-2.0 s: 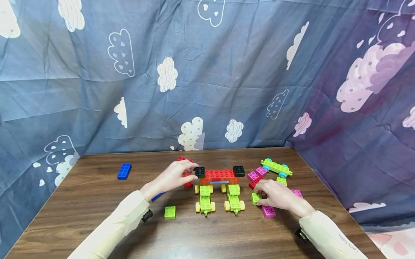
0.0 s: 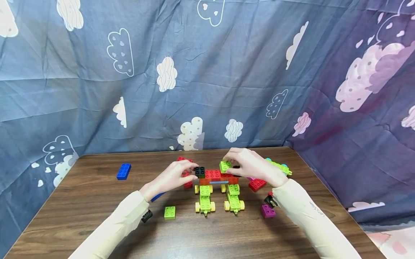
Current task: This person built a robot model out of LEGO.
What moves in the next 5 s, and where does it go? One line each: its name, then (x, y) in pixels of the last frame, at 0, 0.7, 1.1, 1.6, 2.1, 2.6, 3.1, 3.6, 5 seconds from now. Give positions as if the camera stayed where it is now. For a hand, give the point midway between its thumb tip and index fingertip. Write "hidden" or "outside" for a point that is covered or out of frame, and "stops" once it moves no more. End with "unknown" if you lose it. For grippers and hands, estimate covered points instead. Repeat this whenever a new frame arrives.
lime green square brick: (226, 167) (217, 170) stops
right hand: (231, 168) (222, 171) (221, 172) (220, 171) (219, 171) (219, 171) (219, 172) (219, 172) (236, 166)

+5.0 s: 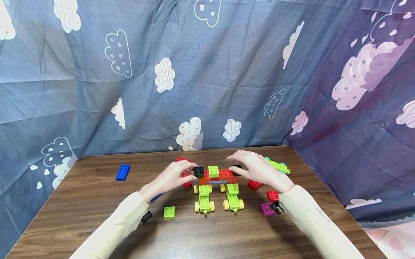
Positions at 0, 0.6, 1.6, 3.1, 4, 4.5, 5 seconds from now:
lime green square brick: (280, 180) (280, 180) (279, 180) (275, 175) (254, 161) (238, 164) (226, 169)
right hand: (234, 165) (256, 163) (284, 177) (281, 175) (260, 162) (244, 164) (232, 169)

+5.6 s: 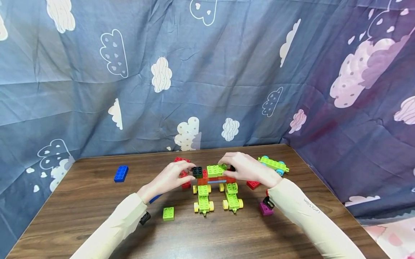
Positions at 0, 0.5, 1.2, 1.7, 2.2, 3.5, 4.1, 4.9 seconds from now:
left hand: (202, 173) (202, 173) (202, 174) (202, 173) (202, 174) (185, 173) (167, 187) (158, 194)

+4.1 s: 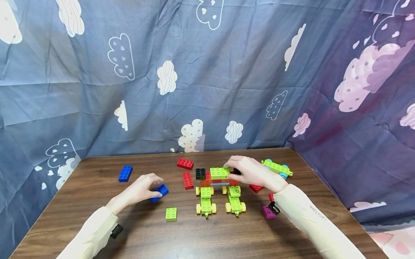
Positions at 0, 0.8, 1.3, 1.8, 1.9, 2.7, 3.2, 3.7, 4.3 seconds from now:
blue rectangular brick: (159, 194) (159, 192) (160, 192) (160, 191) (159, 190) (167, 164) (179, 158) (198, 162) (212, 166)
left hand: (170, 188) (161, 195) (160, 196) (160, 191) (160, 189) (167, 166) (179, 160) (198, 162) (212, 166)

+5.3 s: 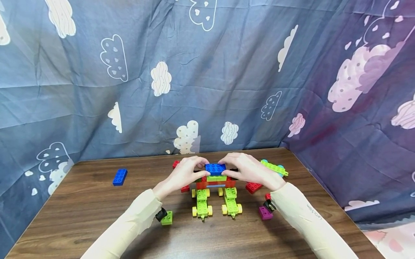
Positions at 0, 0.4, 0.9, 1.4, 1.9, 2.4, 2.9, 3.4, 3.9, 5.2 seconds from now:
left hand: (215, 170) (216, 170) (216, 169) (216, 170) (213, 171) (203, 175) (200, 176) stops
right hand: (227, 170) (227, 170) (227, 171) (227, 171) (226, 171) (226, 171) (217, 171) (216, 171) (215, 172) (226, 171)

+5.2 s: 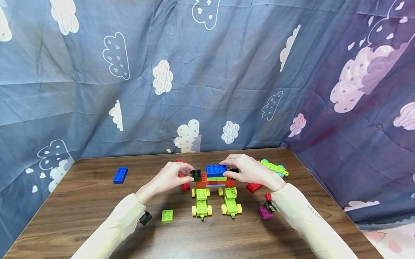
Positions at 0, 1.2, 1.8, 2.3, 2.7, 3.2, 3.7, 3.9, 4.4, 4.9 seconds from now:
blue rectangular brick: (121, 175) (121, 175) (120, 175) (120, 174) (121, 174) (125, 176) (126, 177) (126, 177) (132, 173) (145, 164)
left hand: (201, 175) (199, 175) (153, 168) (129, 175) (128, 177) (127, 180) (126, 180) (127, 180) (133, 175) (145, 166)

